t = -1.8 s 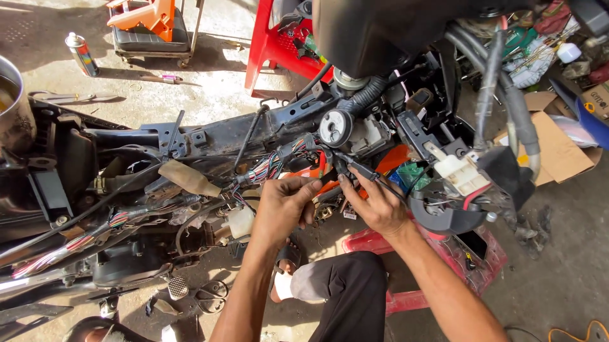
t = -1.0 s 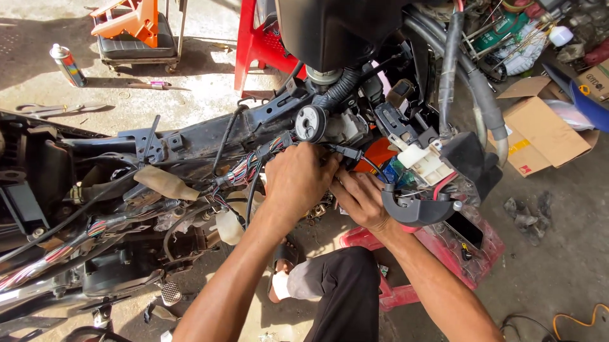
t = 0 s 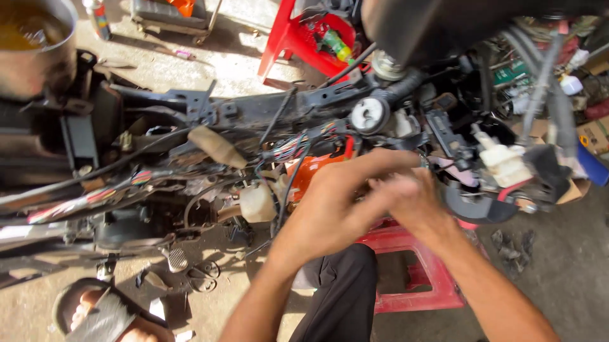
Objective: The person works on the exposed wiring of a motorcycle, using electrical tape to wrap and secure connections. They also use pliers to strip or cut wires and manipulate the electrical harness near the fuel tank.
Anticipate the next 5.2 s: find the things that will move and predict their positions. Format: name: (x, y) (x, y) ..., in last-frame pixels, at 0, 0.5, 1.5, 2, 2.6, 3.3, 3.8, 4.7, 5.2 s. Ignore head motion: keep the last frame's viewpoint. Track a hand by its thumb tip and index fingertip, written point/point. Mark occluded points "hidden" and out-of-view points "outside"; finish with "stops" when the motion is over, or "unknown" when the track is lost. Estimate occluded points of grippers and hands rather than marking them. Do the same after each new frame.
black taped wiring harness branch: (375, 161) (372, 161) (372, 158) (365, 159) (360, 160) (363, 158) (358, 162) (366, 168) (376, 167)
left hand: (400, 187)/(411, 172) (360, 182)/(362, 153) (365, 168)/(368, 152) (353, 169)/(359, 164) (348, 175)/(347, 181) (347, 175)/(351, 159) (347, 170)/(350, 165) (353, 196)/(354, 193) (375, 180)/(374, 178)
right hand: (377, 172)/(380, 171) (375, 174)/(383, 169) (391, 173)/(391, 163) (403, 159)/(406, 151) (403, 158)/(406, 154) (384, 182)/(395, 160) (367, 161)/(368, 150) (378, 166)/(379, 161) (380, 173)/(387, 165)

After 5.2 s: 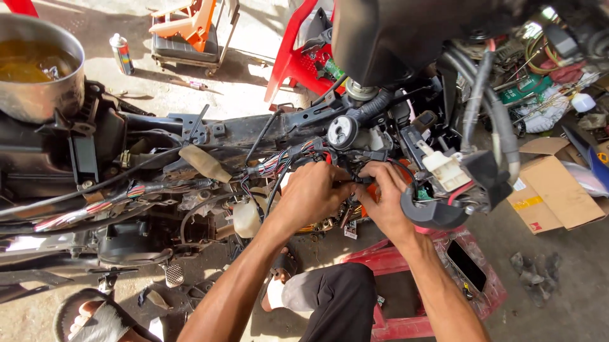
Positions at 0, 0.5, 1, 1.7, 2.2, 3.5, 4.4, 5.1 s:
left hand: (349, 189)/(351, 188) (361, 174)/(345, 169) (352, 176)/(348, 175) (339, 173)/(345, 173) (330, 172)/(351, 165) (342, 180)/(333, 195) (343, 178)/(343, 183) (350, 177)/(351, 174)
right hand: (358, 184)/(362, 176) (352, 189)/(360, 179) (356, 186)/(359, 177) (355, 198)/(364, 199) (349, 182)/(350, 190) (341, 202)/(336, 203) (357, 181)/(354, 193) (364, 184)/(369, 173)

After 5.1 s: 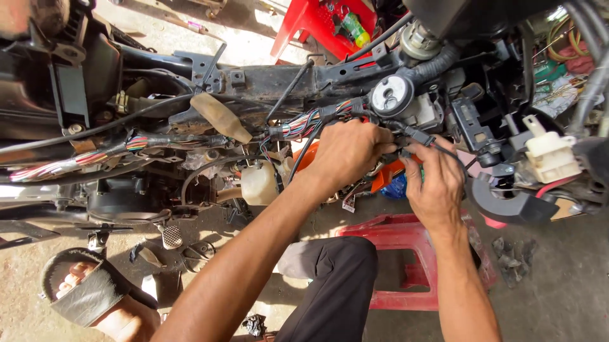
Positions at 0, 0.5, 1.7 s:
black taped wiring harness branch: (399, 145) (397, 146) (378, 148)
left hand: (388, 149)/(388, 146) (389, 159)/(392, 146) (365, 145)/(381, 133)
right hand: (404, 158)/(410, 147) (405, 156)/(411, 144) (373, 153)/(371, 146)

